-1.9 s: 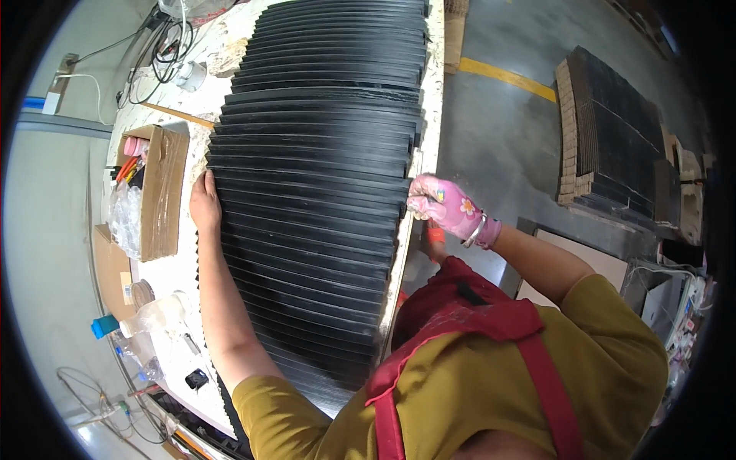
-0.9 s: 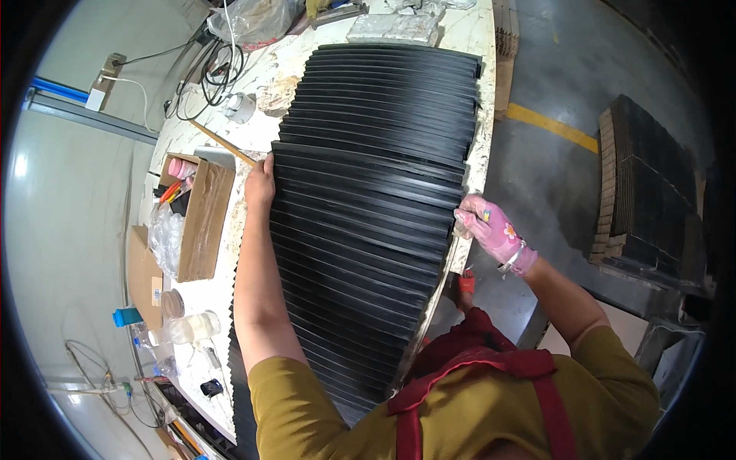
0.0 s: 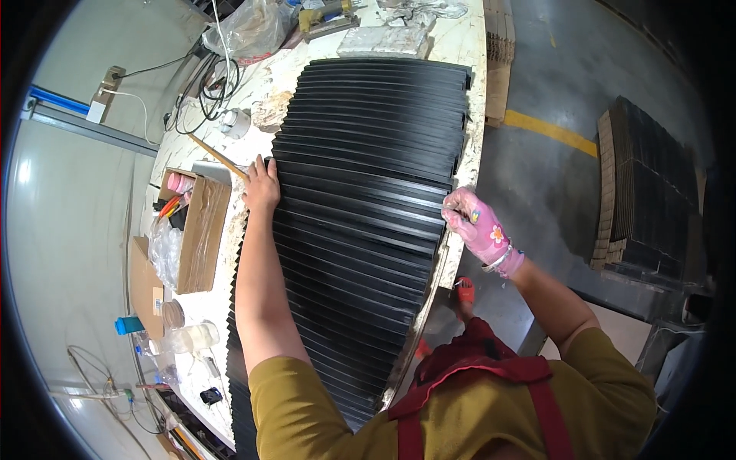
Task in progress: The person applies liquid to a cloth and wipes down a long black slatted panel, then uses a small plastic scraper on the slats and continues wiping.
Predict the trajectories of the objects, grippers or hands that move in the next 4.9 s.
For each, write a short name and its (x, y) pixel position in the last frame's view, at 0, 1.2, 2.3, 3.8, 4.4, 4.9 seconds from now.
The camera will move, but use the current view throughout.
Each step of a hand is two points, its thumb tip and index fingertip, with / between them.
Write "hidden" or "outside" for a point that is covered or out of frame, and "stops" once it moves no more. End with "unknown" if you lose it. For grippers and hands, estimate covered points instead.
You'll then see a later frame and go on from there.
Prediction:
right hand: (446, 214)/(446, 209) (464, 75)/(478, 64) (443, 64)/(443, 62) (447, 174)/(448, 132) (436, 216)/(423, 182) (441, 165)/(425, 144)

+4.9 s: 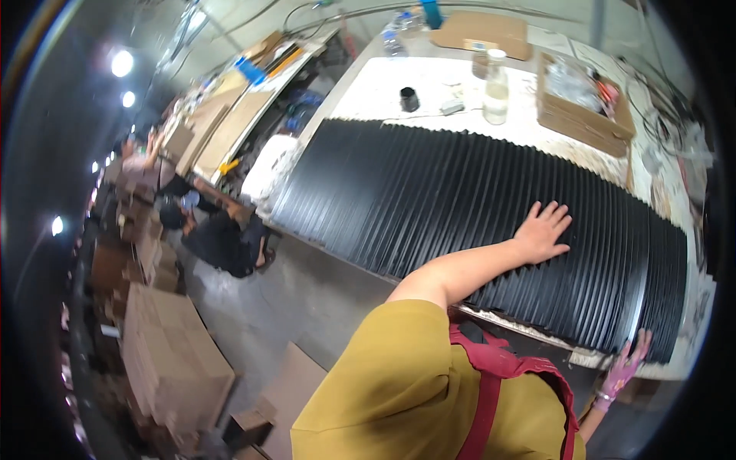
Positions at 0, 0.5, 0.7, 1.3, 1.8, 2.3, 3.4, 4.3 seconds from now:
stained white cloth: hidden hidden hidden (690, 305) (685, 295) (673, 285) (681, 249) (676, 255)
left hand: (565, 252)/(566, 217) (563, 246)/(565, 214) (554, 239)/(563, 211) (532, 231)/(530, 204) (691, 269)/(688, 251) (666, 299)/(672, 296) (677, 275)/(680, 271) (670, 289)/(678, 281)
right hand: (631, 343)/(642, 331) (666, 307)/(672, 292) (681, 329)/(686, 314) (685, 319)/(692, 316) (676, 308)/(679, 293) (659, 341)/(667, 336) stops

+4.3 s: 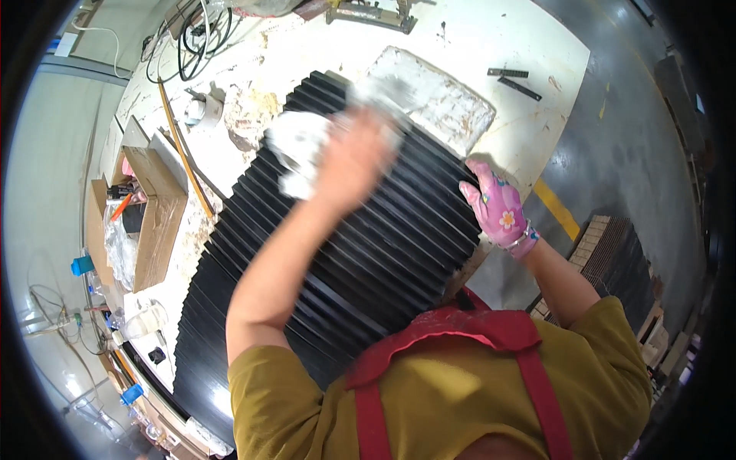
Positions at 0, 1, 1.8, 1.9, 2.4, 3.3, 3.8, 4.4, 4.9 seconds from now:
stained white cloth: (328, 136) (297, 166) (342, 183) (400, 208) (421, 275) (288, 387) (302, 360) (258, 392) (273, 418)
clear plastic bottle with white cap: (141, 324) (141, 324) (141, 324) (141, 324) (141, 324) (141, 324) (141, 324) (145, 314) (241, 345)
left hand: (387, 147)/(387, 116) (316, 189)/(319, 161) (395, 179)/(394, 153) (440, 221)/(449, 199) (392, 256)/(388, 231) (231, 373)/(247, 370) (162, 288)/(143, 296) (142, 328)/(139, 311) (245, 362)/(220, 345)
right hand: (464, 185)/(471, 165) (418, 263)/(424, 204) (453, 226)/(477, 172) (461, 231)/(484, 175) (437, 242)/(422, 224) (322, 310)/(303, 308) (338, 314)/(316, 311) (284, 331)/(264, 295) (269, 356)/(254, 338)

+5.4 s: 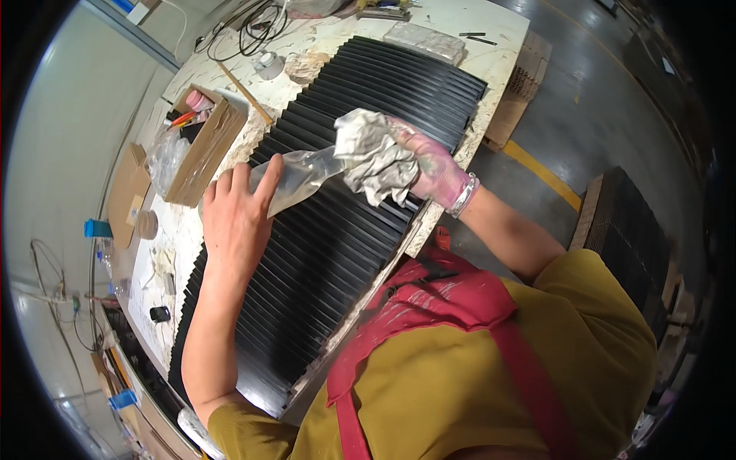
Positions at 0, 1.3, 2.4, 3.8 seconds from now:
stained white cloth: (375, 155) (374, 168) (381, 156) (367, 174)
clear plastic bottle with white cap: (282, 182) (305, 190) (296, 170) (282, 210)
left hand: (256, 204)/(276, 156) (280, 217)/(290, 172) (266, 188)/(292, 154) (289, 225)/(292, 185)
right hand: (390, 125)/(367, 120) (386, 148)/(368, 143) (397, 133)/(375, 132) (378, 140)/(347, 147)

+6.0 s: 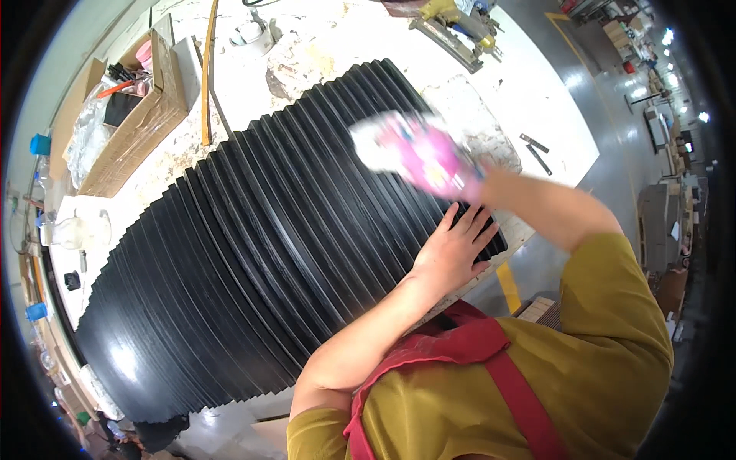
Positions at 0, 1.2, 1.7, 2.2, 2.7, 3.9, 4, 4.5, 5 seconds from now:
stained white cloth: (385, 140) (340, 106) (387, 190) (395, 198) (483, 127) (485, 70) (478, 80) (319, 110) (383, 27)
left hand: (486, 263)/(493, 222) (493, 262)/(501, 224) (494, 265)/(499, 226) (493, 264)/(496, 226) (321, 66)/(318, 58) (353, 406)/(354, 399) (422, 325)/(428, 308) (481, 271)/(484, 235) (443, 213)/(451, 182)
right hand: (369, 135)/(354, 129) (360, 117)/(350, 107) (399, 151)/(369, 162) (417, 152)/(385, 181) (488, 121)/(481, 110) (497, 67)/(490, 59) (482, 88)/(477, 66) (336, 118)/(330, 107) (378, 39)/(364, 25)

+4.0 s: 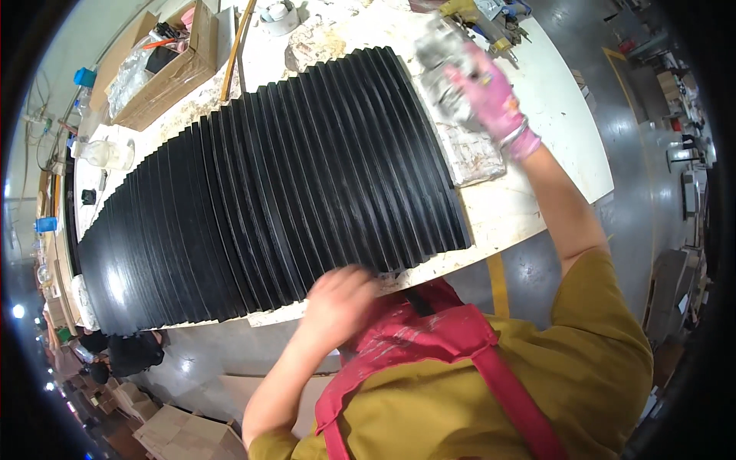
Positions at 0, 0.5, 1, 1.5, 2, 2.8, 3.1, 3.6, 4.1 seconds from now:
stained white cloth: (446, 69) (307, 91) (372, 20) (436, 232) (417, 150) (386, 67) (411, 118) (284, 158) (315, 207)
left hand: (361, 302)/(369, 286) (435, 264)/(443, 227) (396, 194)/(406, 164) (354, 93)/(345, 66) (352, 94)/(343, 66) (465, 241)/(470, 205) (461, 240)/(465, 206) (239, 190)/(256, 170) (309, 242)/(324, 203)
right hand: (445, 76)/(449, 56) (318, 99)/(319, 89) (366, 31)/(356, 18) (449, 232)/(441, 217) (426, 170)/(434, 159) (403, 92)/(404, 82) (426, 140)/(420, 125) (300, 154)/(287, 134) (320, 268)/(347, 220)

